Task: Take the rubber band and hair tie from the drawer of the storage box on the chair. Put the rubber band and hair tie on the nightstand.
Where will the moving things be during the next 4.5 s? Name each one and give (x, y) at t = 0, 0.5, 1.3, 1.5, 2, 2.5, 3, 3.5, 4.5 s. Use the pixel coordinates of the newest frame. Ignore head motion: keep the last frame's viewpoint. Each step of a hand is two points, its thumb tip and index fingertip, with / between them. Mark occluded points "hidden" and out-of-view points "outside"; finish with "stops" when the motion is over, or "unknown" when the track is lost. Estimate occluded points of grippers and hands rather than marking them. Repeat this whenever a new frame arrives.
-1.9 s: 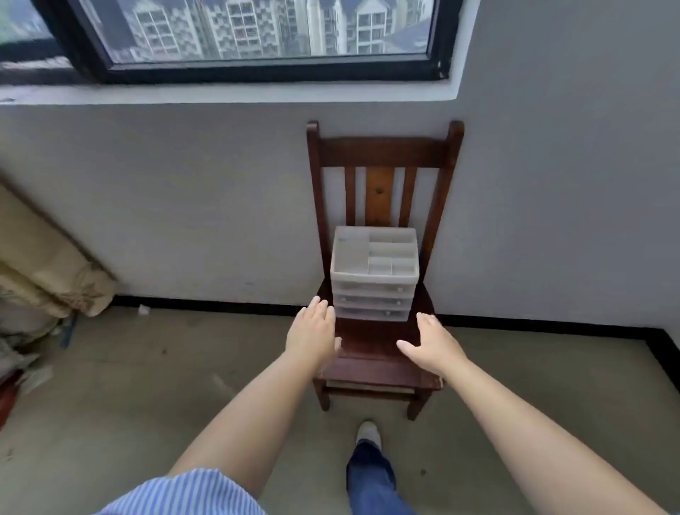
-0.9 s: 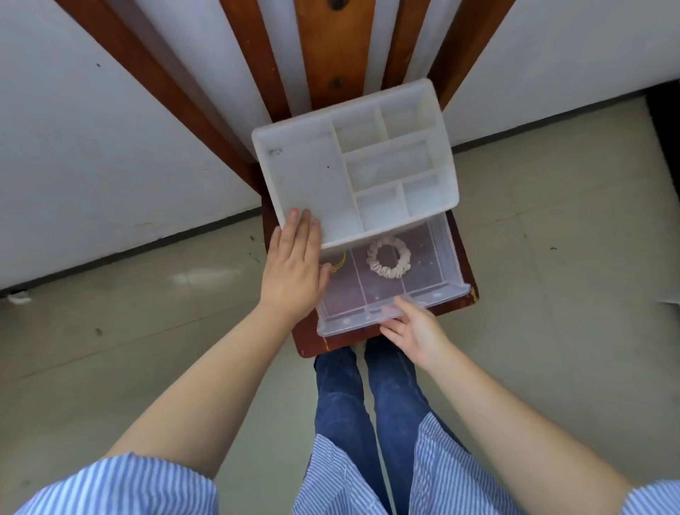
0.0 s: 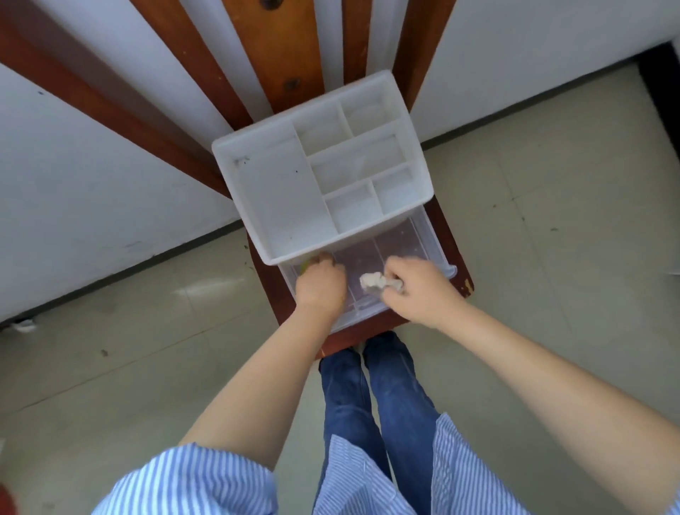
clear plastic drawer: (370, 268) (355, 246) hidden hidden hidden hidden hidden hidden hidden
yellow rubber band: (308, 267) (304, 285) outside outside hidden hidden hidden hidden outside
whitish scrunchie hair tie: (380, 282) (364, 268) outside hidden hidden hidden hidden hidden outside
left hand: (334, 279)/(334, 273) (304, 296)/(307, 289) outside outside unknown
right hand: (386, 286)/(385, 295) (359, 271)/(354, 251) outside unknown

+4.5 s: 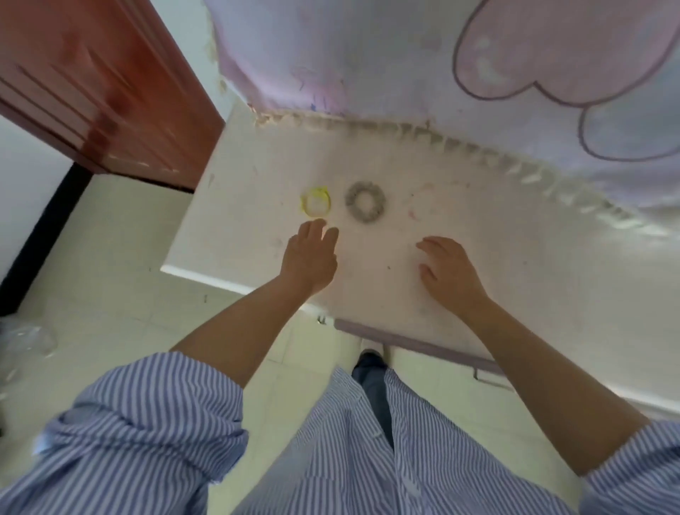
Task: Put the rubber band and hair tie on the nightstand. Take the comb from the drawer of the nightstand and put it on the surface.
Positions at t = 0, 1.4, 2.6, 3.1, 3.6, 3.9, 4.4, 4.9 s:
wooden drawer with lilac front: (457, 356) (537, 420) (513, 408) stops
thin teal tail comb: hidden (480, 367) (480, 367) (476, 362) (452, 373) (418, 411) (418, 288) (412, 244)
wide-tooth teal comb: hidden (471, 376) (471, 376) (455, 374) (464, 390) (445, 405) (501, 296) (470, 267)
left hand: (327, 256)/(330, 229) (397, 434)/(410, 430) (434, 364)/(430, 345) (428, 377)/(421, 369) (398, 365)/(399, 358) (375, 391)/(353, 398) (390, 288)/(375, 289) (404, 274)/(383, 277)
right hand: (427, 265)/(423, 243) (501, 506)/(506, 480) (510, 394)/(501, 380) (472, 369)/(461, 353) (468, 390)/(463, 371) (431, 397)/(432, 382) (495, 315)/(478, 283) (476, 310)/(462, 293)

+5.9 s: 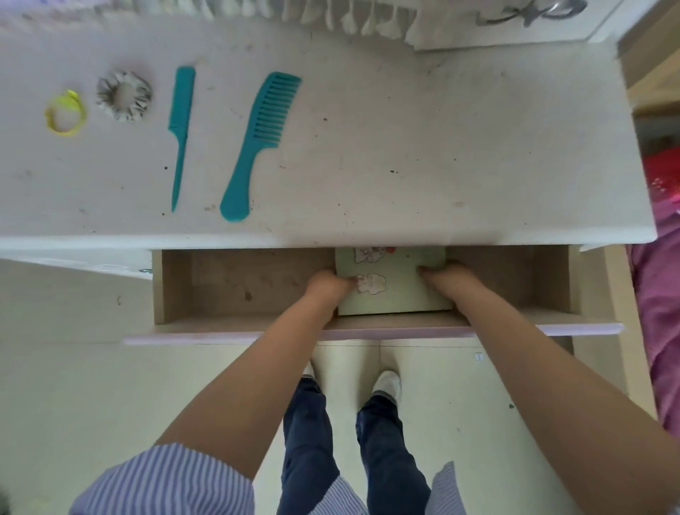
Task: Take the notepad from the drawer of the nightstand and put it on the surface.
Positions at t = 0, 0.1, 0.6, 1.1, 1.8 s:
wooden drawer with lilac front: (372, 297) (372, 297) (372, 297) (372, 291) (368, 259)
pale green notepad: (391, 278) (385, 281) (391, 259) (419, 142) (419, 142)
left hand: (357, 280)/(347, 279) (348, 282)/(343, 280) (311, 250)/(326, 267) (342, 330)/(326, 256) (338, 194)/(314, 168)
right hand: (414, 265)/(431, 272) (412, 270)/(430, 273) (454, 277)/(446, 269) (400, 273)/(422, 267) (441, 279)/(487, 202)

